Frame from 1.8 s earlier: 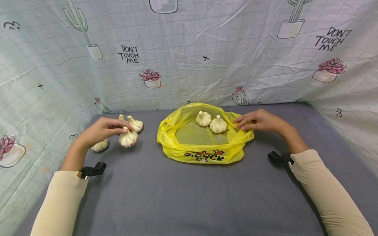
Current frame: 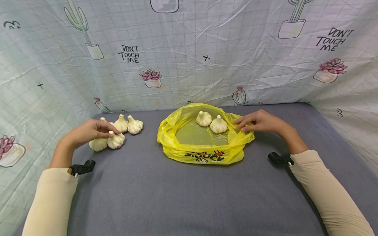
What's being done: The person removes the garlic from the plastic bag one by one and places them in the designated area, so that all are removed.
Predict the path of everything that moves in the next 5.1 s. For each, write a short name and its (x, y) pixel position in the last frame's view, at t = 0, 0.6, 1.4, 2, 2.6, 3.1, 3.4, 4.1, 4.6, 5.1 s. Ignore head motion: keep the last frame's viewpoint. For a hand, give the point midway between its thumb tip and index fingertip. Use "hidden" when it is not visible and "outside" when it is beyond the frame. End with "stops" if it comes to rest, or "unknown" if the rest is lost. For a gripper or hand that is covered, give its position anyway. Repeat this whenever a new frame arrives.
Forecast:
left hand: (115, 135) (120, 124) (159, 118) (186, 118) (204, 116) (211, 114) (214, 116) (220, 117) (222, 119) (221, 121)

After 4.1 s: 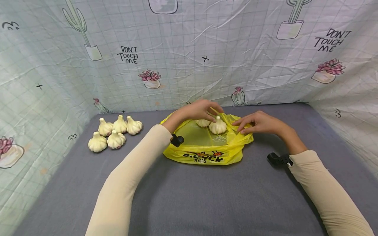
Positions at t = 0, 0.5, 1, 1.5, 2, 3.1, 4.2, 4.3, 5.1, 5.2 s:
white garlic bulb: (218, 126) (218, 126) (218, 127) (218, 127) (216, 127) (195, 131) (183, 133) (181, 134) (174, 135) (173, 135)
left hand: (219, 117) (221, 119) (220, 122) (220, 122) (220, 120) (197, 124) (184, 126) (182, 126) (173, 128) (172, 128)

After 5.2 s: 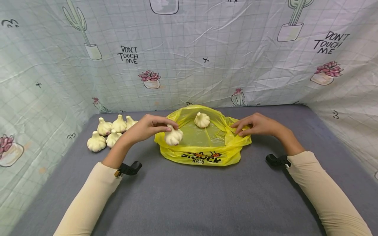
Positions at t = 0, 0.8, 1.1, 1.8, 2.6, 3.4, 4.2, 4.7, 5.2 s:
white garlic bulb: (174, 136) (159, 136) (149, 133) (137, 130) (127, 131) (131, 136) stops
left hand: (173, 129) (158, 128) (147, 126) (135, 123) (125, 124) (130, 130) (131, 132) (145, 125) (166, 119)

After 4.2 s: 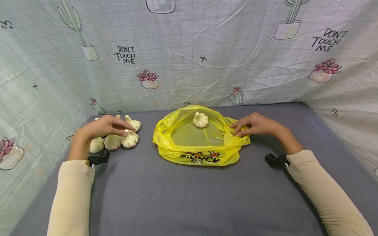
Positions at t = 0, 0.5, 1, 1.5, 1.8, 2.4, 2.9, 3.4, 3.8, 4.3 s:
white garlic bulb: (200, 120) (200, 120) (200, 120) (200, 120) (200, 120) (200, 120) (200, 119) (200, 120) (197, 121) (193, 124)
left hand: (129, 133) (143, 126) (164, 120) (184, 118) (190, 115) (196, 112) (199, 115) (200, 116) (201, 119) (199, 119)

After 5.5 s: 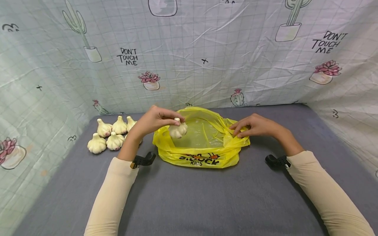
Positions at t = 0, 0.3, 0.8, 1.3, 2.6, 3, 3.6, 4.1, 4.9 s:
white garlic bulb: (178, 129) (173, 133) (162, 139) (150, 142) (118, 151) (107, 152) (96, 159) (87, 160) (89, 159)
left hand: (180, 122) (175, 126) (163, 134) (150, 136) (116, 145) (106, 145) (93, 151) (84, 151) (82, 139)
right hand: (235, 137) (235, 137) (236, 136) (237, 134) (239, 134) (239, 134) (240, 135) (239, 134) (241, 126)

